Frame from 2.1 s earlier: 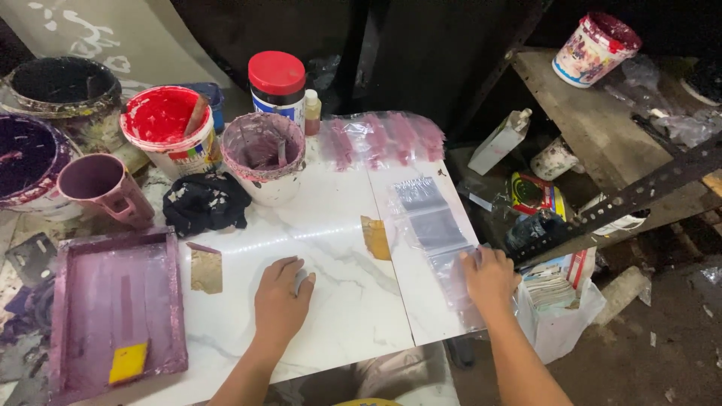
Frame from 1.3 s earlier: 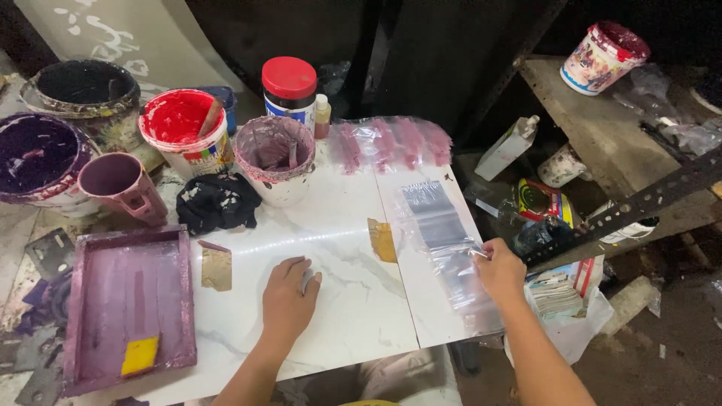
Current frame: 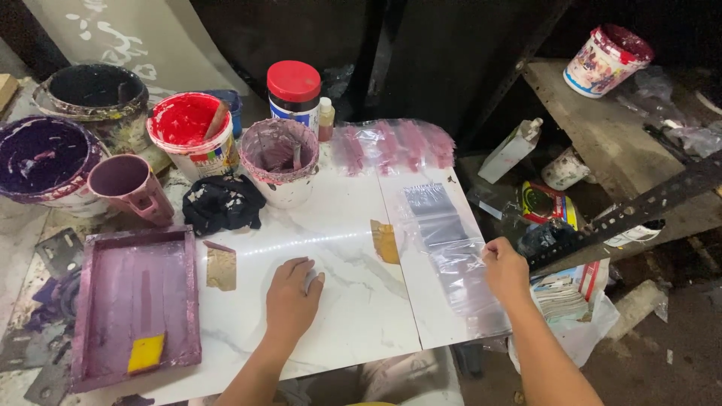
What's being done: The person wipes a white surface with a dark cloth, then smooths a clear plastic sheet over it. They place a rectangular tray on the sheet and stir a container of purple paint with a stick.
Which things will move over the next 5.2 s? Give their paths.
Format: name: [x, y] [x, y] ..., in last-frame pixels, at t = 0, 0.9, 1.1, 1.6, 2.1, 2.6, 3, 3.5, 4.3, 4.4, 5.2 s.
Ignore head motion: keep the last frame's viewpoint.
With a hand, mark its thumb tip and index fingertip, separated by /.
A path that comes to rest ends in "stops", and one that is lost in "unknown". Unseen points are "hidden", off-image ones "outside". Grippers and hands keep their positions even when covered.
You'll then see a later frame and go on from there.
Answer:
left hand: [318, 276]/[312, 263] [318, 276]/[313, 264] [318, 276]/[313, 264] [321, 275]/[314, 261] [423, 263]/[418, 253] [447, 266]/[444, 263] [457, 263]/[447, 256] [442, 275]/[445, 275] [431, 231]/[444, 238] [426, 222]/[440, 233] [438, 200]/[434, 205]
right hand: [491, 252]/[486, 252] [474, 253]/[474, 242] [479, 244]/[479, 238] [486, 245]/[481, 237] [480, 252]/[476, 243] [483, 244]/[482, 230] [478, 248]/[475, 235] [482, 226]/[477, 216] [490, 252]/[485, 241] [488, 259]/[483, 249] [480, 294]/[473, 291]

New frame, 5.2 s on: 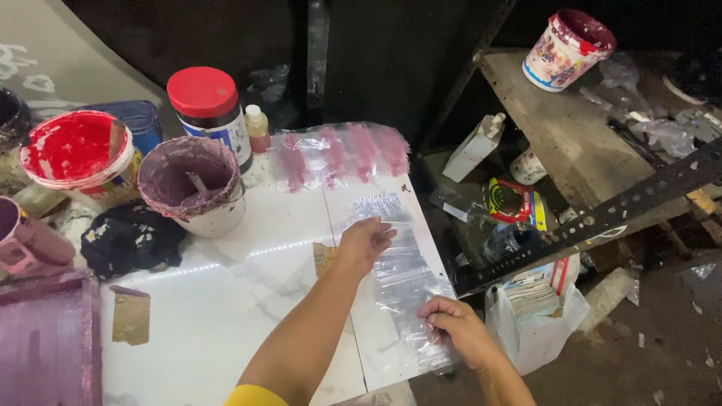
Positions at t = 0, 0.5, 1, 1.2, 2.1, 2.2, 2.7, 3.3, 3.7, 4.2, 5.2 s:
clear plastic sheet: [404, 284] [405, 293] [409, 287] [410, 288] [411, 256] [403, 232] [388, 202] [419, 340] [431, 397] [318, 367] [272, 348]
left hand: [380, 218]/[379, 221] [374, 214]/[373, 205] [376, 210]/[374, 202] [373, 209]/[370, 198] [366, 217]/[367, 220] [356, 218]/[357, 219] [351, 228]/[395, 237] [346, 198]/[379, 204] [382, 299]/[407, 268] [280, 359]/[285, 351] [208, 347]/[217, 349]
right hand: [430, 319]/[422, 317] [434, 339]/[423, 337] [439, 335]/[429, 332] [444, 337]/[433, 336] [450, 257]/[441, 244] [445, 231]/[437, 215] [421, 189]/[414, 172] [456, 356]/[451, 361] [432, 368]/[421, 372] [408, 338]/[389, 320] [392, 234]/[391, 239]

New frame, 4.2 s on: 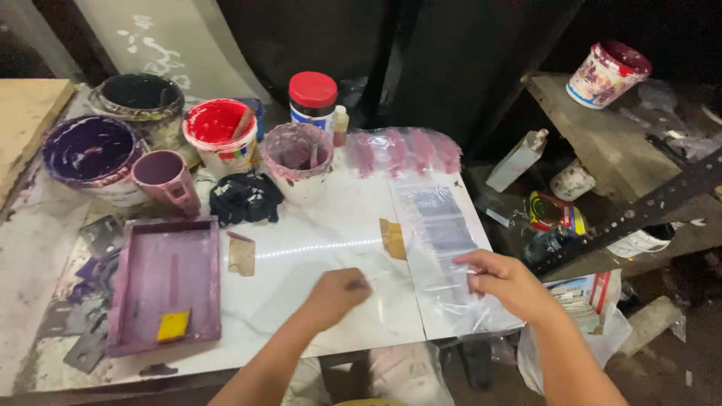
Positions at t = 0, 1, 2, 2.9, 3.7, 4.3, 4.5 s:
clear plastic sheet: [395, 304] [358, 286] [349, 284] [338, 262] [345, 294] [346, 299] [346, 303]
left hand: [365, 294]/[368, 290] [311, 277]/[316, 281] [308, 276]/[307, 267] [338, 289]/[317, 251] [281, 270]/[273, 264] [308, 338]/[298, 365] [321, 351]/[325, 351]
right hand: [474, 285]/[457, 269] [452, 216]/[450, 221] [403, 262]/[408, 244] [367, 219]/[358, 221] [398, 253]/[402, 246] [405, 254]/[409, 249] [404, 254]/[408, 249]

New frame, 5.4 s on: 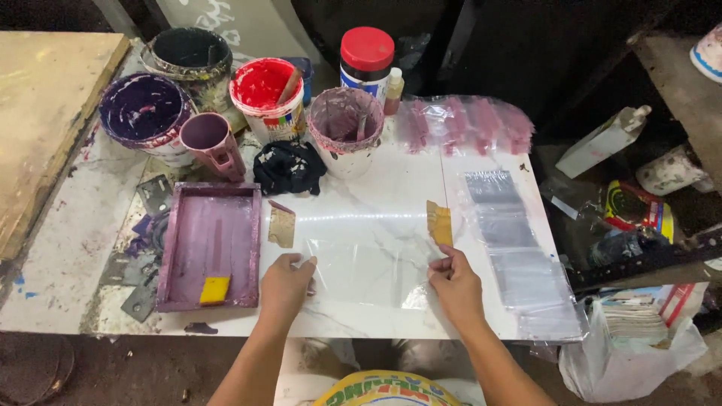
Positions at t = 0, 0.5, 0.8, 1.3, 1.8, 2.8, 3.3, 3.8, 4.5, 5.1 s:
clear plastic sheet: [370, 271] [369, 257] [366, 249] [360, 247] [359, 246] [358, 248] [355, 244] stops
left hand: [313, 262]/[297, 261] [302, 267]/[306, 267] [299, 263]/[303, 262] [297, 249]/[301, 258] [297, 246]/[301, 252] [310, 243]/[316, 245] [301, 238]/[303, 240] [302, 238]/[302, 243] [299, 239]/[301, 242] [296, 237]/[299, 235]
right hand: [433, 275]/[439, 250] [440, 259]/[448, 235] [438, 244]/[443, 225] [423, 278]/[422, 259] [418, 279]/[421, 262] [341, 306]/[351, 267] [365, 281]/[386, 242] [390, 293]/[405, 264] [391, 283]/[407, 250] [401, 282]/[420, 254]

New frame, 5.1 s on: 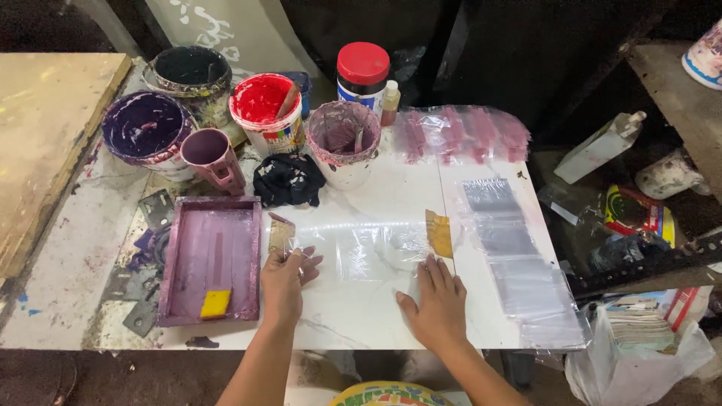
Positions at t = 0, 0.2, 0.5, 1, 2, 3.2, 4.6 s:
left hand: [297, 249]/[300, 247] [297, 251]/[299, 246] [297, 251]/[299, 249] [298, 253]/[299, 249] [386, 292]/[371, 252] [412, 309]/[407, 271] [295, 267]/[284, 257]
right hand: [403, 291]/[422, 264] [404, 292]/[423, 268] [405, 294]/[423, 269] [407, 293]/[423, 267] [411, 293]/[427, 266] [421, 287]/[428, 263] [405, 283]/[415, 257]

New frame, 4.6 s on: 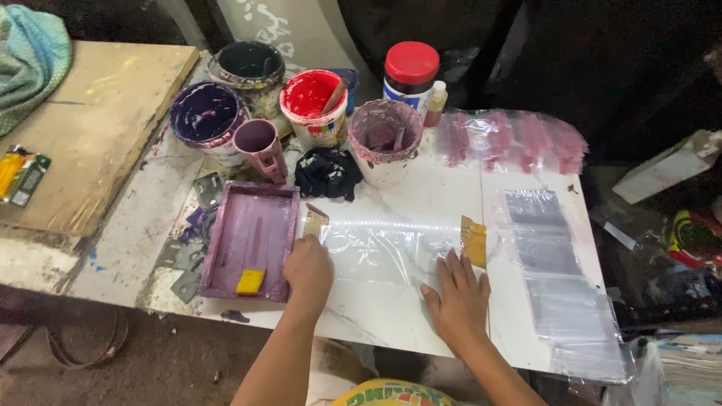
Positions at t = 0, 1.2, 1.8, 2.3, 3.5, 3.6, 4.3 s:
left hand: [320, 257]/[311, 246] [315, 249]/[312, 249] [319, 244]/[314, 246] [318, 244]/[315, 247] [385, 281]/[366, 246] [385, 280]/[364, 246] [389, 272]/[364, 242]
right hand: [427, 286]/[440, 261] [437, 227]/[457, 215] [437, 227]/[458, 214] [438, 228]/[458, 215] [419, 289]/[437, 257] [423, 290]/[441, 259] [435, 290]/[445, 264]

